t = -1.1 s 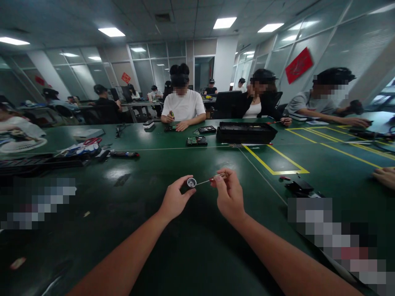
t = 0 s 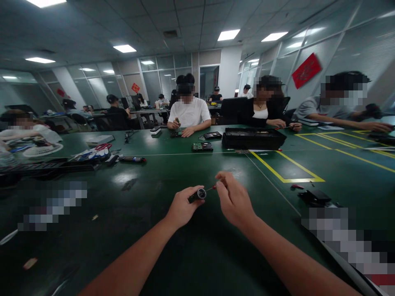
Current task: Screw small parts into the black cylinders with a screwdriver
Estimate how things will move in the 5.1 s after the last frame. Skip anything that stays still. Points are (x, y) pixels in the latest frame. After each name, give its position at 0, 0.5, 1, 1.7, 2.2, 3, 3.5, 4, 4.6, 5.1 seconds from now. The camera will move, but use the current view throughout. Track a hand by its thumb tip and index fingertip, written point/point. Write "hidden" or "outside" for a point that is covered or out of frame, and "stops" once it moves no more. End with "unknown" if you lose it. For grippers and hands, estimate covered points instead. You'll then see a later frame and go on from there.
small red-handled screwdriver: (214, 187) (215, 186) (216, 189) (217, 188) (219, 186) (218, 186) (219, 189) (217, 185) (222, 184) (220, 185)
right hand: (218, 180)/(214, 180) (216, 179)/(215, 183) (217, 183)/(214, 186) (222, 182)/(218, 185) (225, 179)/(220, 181) (224, 181)/(221, 182) (224, 181)/(218, 178) (221, 181)/(219, 180) (230, 175)/(226, 179) (224, 177)/(221, 181)

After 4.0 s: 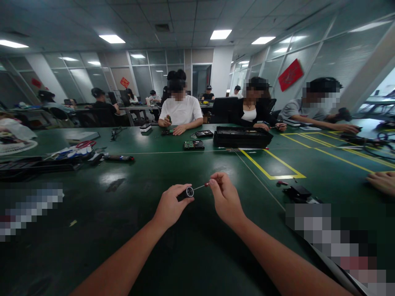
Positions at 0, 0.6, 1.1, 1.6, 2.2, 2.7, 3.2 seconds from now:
black cylinder with silver rim: (186, 193) (189, 193) (188, 194) (188, 194) (189, 192) (189, 193) (197, 213)
small red-handled screwdriver: (207, 184) (212, 182) (210, 183) (209, 186) (214, 184) (214, 182) (217, 176)
left hand: (191, 198)/(193, 185) (192, 197)/(195, 183) (193, 198)/(195, 184) (191, 198)/(195, 185) (192, 196)/(196, 182) (193, 197)/(195, 185) (204, 220)/(207, 210)
right hand: (211, 180)/(209, 179) (220, 174)/(216, 177) (214, 176)/(211, 180) (214, 179)/(208, 177) (219, 172)/(216, 179) (220, 173)/(216, 177) (221, 172)/(217, 171)

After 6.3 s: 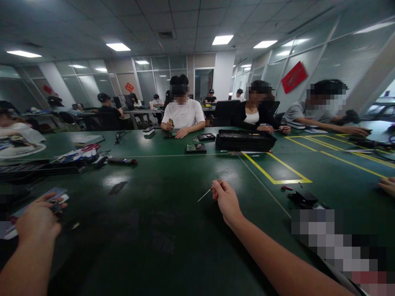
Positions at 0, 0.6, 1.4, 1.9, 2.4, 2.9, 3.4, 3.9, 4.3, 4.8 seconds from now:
black cylinder with silver rim: (56, 208) (113, 200) (187, 190) (189, 197) stops
small red-handled screwdriver: (211, 189) (211, 188) (218, 195) (212, 188) (211, 187) (210, 192) (208, 193) (209, 191) (208, 190) (209, 196)
right hand: (213, 180)/(212, 187) (213, 180)/(212, 187) (217, 179)/(217, 189) (219, 181)/(215, 182) (215, 183)/(213, 183) (214, 190)/(211, 191) (212, 188)/(207, 189) (212, 182)/(207, 186) (210, 187)/(208, 188) (205, 192)/(202, 193)

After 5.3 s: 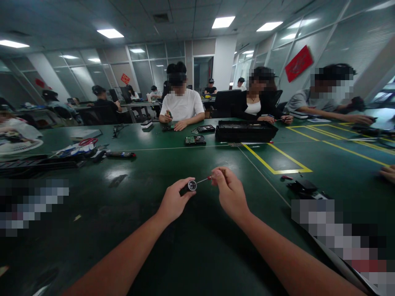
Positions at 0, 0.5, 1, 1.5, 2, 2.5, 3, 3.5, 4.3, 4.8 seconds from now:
right hand: (217, 171)/(212, 174) (222, 171)/(216, 174) (216, 173)/(214, 176) (213, 175)/(211, 180) (213, 176)/(208, 178) (214, 176)/(209, 175) (228, 167)/(221, 172) (216, 172)/(213, 175) (215, 174)/(209, 169) (216, 172)/(211, 175)

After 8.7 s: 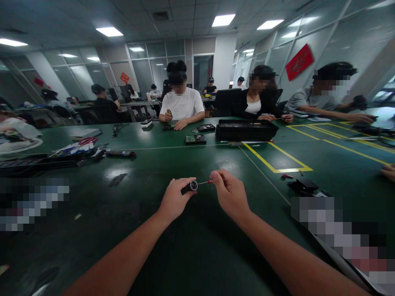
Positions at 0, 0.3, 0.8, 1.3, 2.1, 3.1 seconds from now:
black cylinder with silver rim: (190, 187) (187, 185) (190, 183) (190, 186) (204, 187) (101, 188)
small red-handled screwdriver: (210, 182) (209, 179) (216, 175) (216, 177) (225, 167) (221, 169)
left hand: (194, 190)/(197, 179) (191, 189)/(194, 176) (191, 187)/(195, 175) (193, 189)/(195, 177) (210, 191)/(207, 185) (108, 178)/(112, 175)
right hand: (213, 173)/(210, 180) (214, 174)/(208, 174) (222, 167)/(218, 173) (222, 168)/(218, 174) (231, 163)/(230, 165) (226, 165)/(224, 167)

